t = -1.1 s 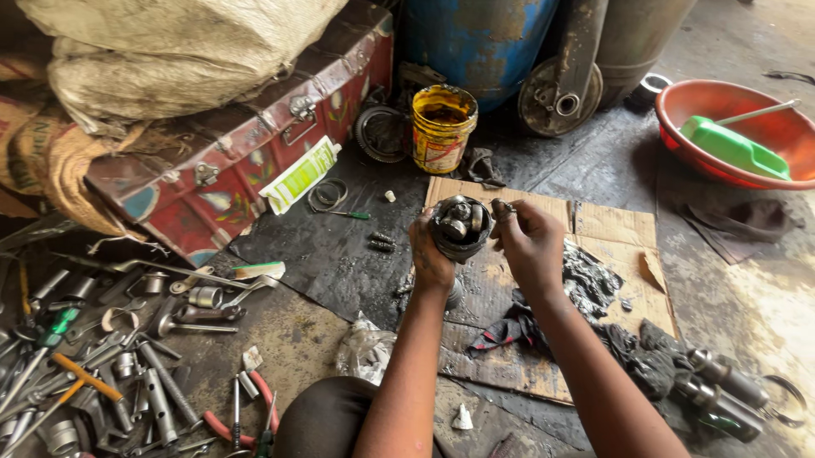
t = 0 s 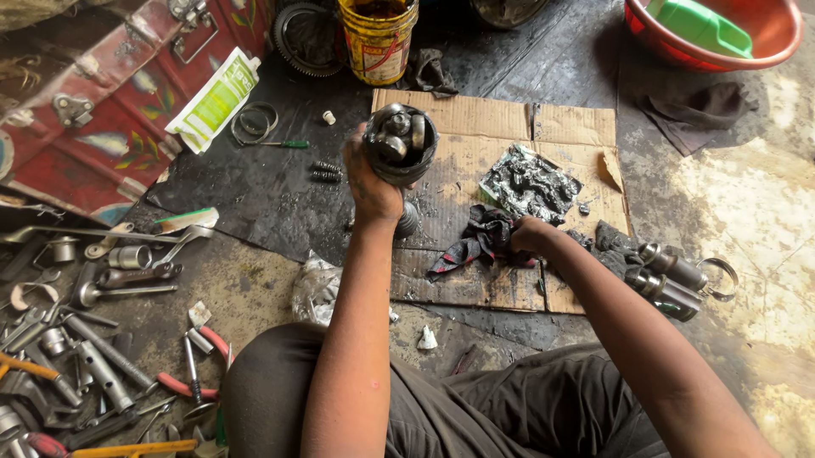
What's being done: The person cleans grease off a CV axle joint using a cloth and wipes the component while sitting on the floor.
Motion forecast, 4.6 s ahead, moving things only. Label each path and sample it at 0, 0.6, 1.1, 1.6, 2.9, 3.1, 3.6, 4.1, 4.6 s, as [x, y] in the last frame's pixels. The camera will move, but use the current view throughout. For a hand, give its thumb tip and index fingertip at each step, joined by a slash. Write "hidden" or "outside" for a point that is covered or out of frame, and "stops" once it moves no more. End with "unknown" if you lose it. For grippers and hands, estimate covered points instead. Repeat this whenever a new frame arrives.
greasy CV axle with tripod joint: [400, 148] [398, 143] [416, 149] [450, 168] [434, 177] [433, 175] [436, 173] stops
left hand: [355, 144]/[376, 124] [360, 135]/[372, 122] [370, 133]/[399, 123] [420, 133]/[440, 129] [389, 110]/[457, 150] [388, 108]/[455, 147] [383, 110]/[428, 118] [382, 113]/[411, 119] [402, 122]/[446, 137]
right hand: [512, 249]/[507, 241] [545, 194]/[541, 174] [479, 159]/[423, 139] [491, 162]/[477, 166] [452, 228]/[464, 126] [449, 224]/[472, 130] [494, 220]/[506, 208] [507, 230]/[516, 196] [437, 235]/[417, 184]

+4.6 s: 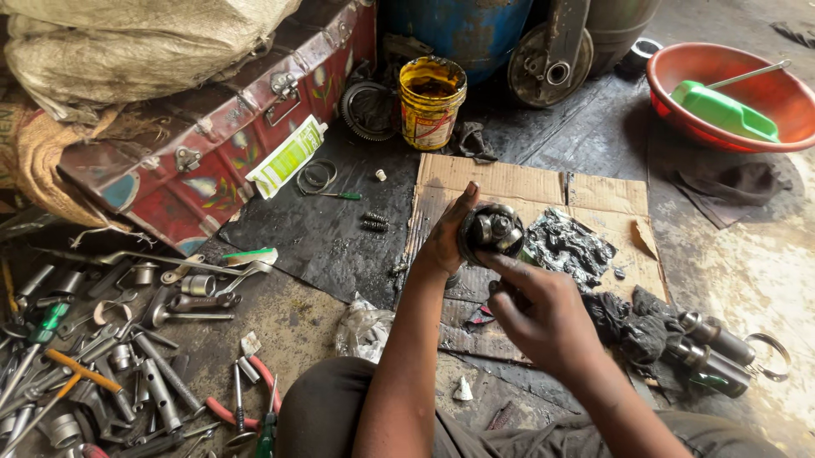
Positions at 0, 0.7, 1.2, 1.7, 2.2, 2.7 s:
greasy CV axle with tripod joint: [492, 235] [502, 219] [517, 216] [500, 221] [555, 241] [538, 257]
left hand: [461, 187]/[498, 202] [457, 205]/[490, 205] [477, 217]/[499, 207] [462, 184]/[497, 192] [531, 225]/[549, 221] [517, 225]/[533, 233]
right hand: [497, 294]/[481, 245] [509, 287]/[492, 229] [503, 276]/[504, 204] [506, 281]/[486, 232] [472, 281]/[463, 207] [539, 297]/[541, 238]

